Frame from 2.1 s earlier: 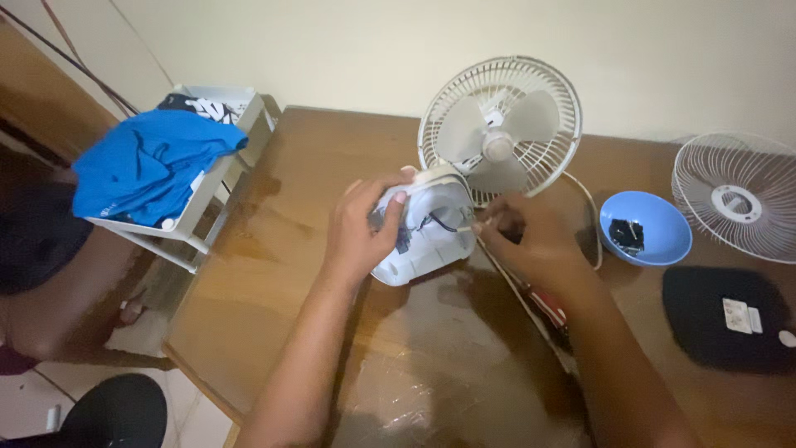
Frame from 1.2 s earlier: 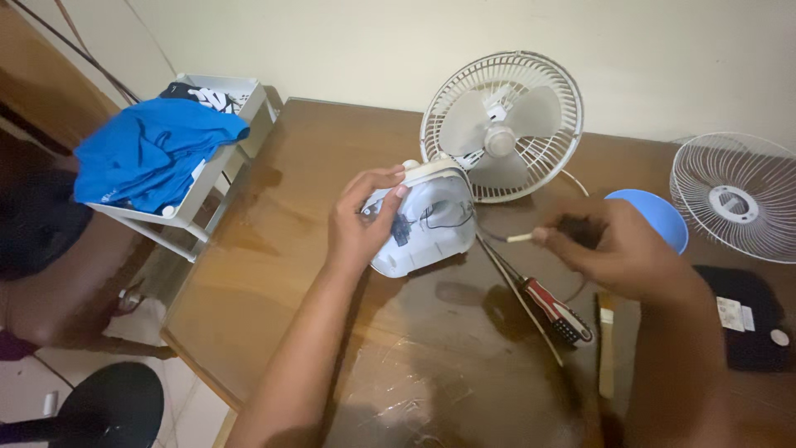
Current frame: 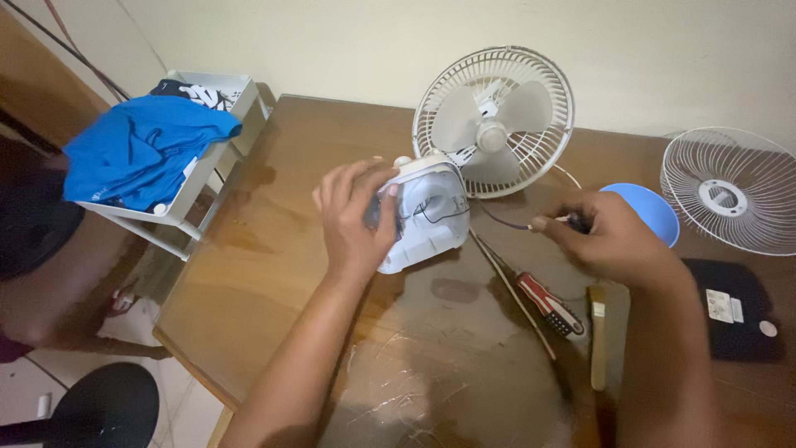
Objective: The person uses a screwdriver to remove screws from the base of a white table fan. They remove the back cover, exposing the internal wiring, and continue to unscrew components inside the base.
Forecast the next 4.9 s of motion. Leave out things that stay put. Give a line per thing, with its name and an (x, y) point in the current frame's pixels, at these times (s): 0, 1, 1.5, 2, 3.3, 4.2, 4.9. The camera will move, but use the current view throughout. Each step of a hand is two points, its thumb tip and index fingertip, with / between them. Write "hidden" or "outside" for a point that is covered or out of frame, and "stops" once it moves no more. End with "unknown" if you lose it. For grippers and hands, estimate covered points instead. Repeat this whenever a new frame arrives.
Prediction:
stars-and-stripes screwdriver: (531, 289) (531, 289) (531, 289) (531, 289) (531, 289) (531, 289) (552, 278)
cream power cord with dark wires: (547, 223) (492, 254) (480, 277) (517, 281) (555, 295) (503, 300) (512, 251)
left hand: (392, 189)/(391, 175) (435, 213)/(439, 204) (454, 232)/(446, 203) (406, 195)/(403, 177) (377, 187)/(395, 177) stops
right hand: (529, 226)/(545, 241) (454, 252)/(458, 241) (469, 229)/(469, 218) (506, 216)/(506, 211) (432, 241)/(428, 228) (532, 276)/(542, 272) (554, 283)/(563, 265)

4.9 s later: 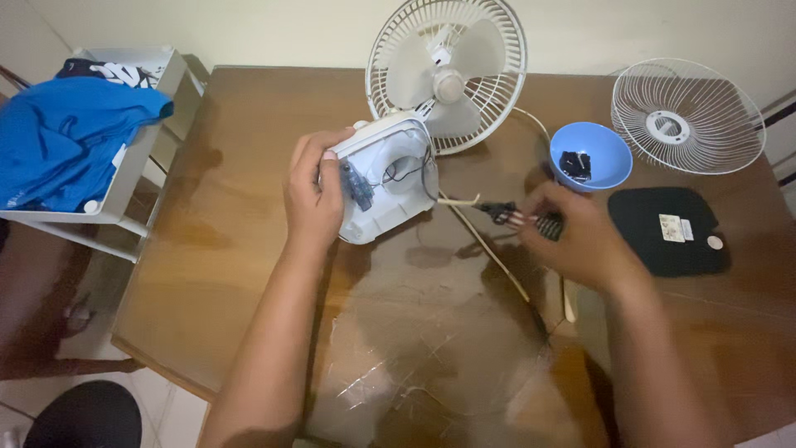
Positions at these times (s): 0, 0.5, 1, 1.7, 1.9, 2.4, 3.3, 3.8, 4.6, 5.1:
white table fan: (420, 118) (417, 123) (414, 122) (413, 121) (414, 122) (412, 123) (397, 103) stops
stars-and-stripes screwdriver: (512, 219) (539, 219) (416, 211) (389, 222) (389, 223) (378, 221) (354, 173) (350, 166) (357, 165) (356, 155)
cream power cord with dark wires: (474, 203) (549, 207) stops
left hand: (328, 153)/(347, 139) (329, 156)/(350, 140) (346, 177)/(352, 134) (362, 185)/(354, 134) (361, 186)/(355, 135) (355, 181)/(345, 131) (339, 157)/(307, 117) (344, 161)/(312, 119) stops
right hand: (518, 228)/(524, 210) (558, 211)/(569, 202) (426, 205)/(439, 195) (407, 220)/(407, 208) (408, 224)/(407, 207) (394, 227)/(405, 212) (364, 181)/(377, 176) (378, 194)/(362, 169) (380, 185)/(383, 155) (386, 176)/(399, 151)

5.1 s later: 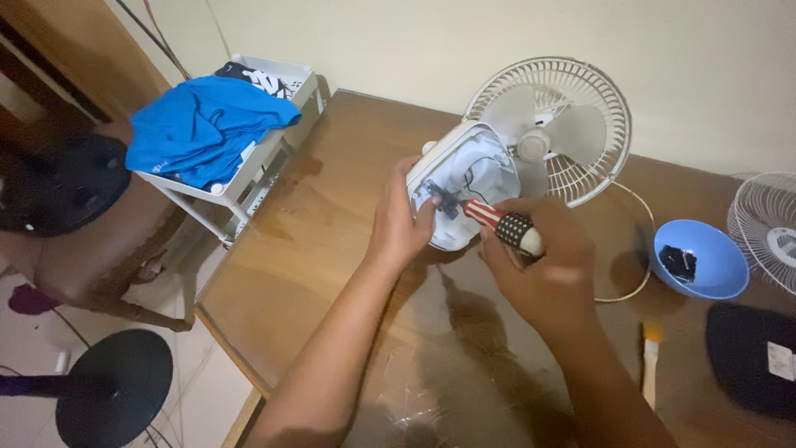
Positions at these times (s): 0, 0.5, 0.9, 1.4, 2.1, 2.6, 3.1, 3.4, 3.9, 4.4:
left hand: (433, 197)/(417, 158) (423, 190)/(416, 156) stops
right hand: (486, 230)/(504, 210) (485, 225)/(505, 209) (486, 222)/(503, 215) (488, 231)/(499, 231) (479, 229)/(498, 227) (484, 235)/(502, 231) (474, 239)/(500, 234) (471, 242)/(486, 222) (476, 235)/(500, 225) (481, 234)/(500, 228)

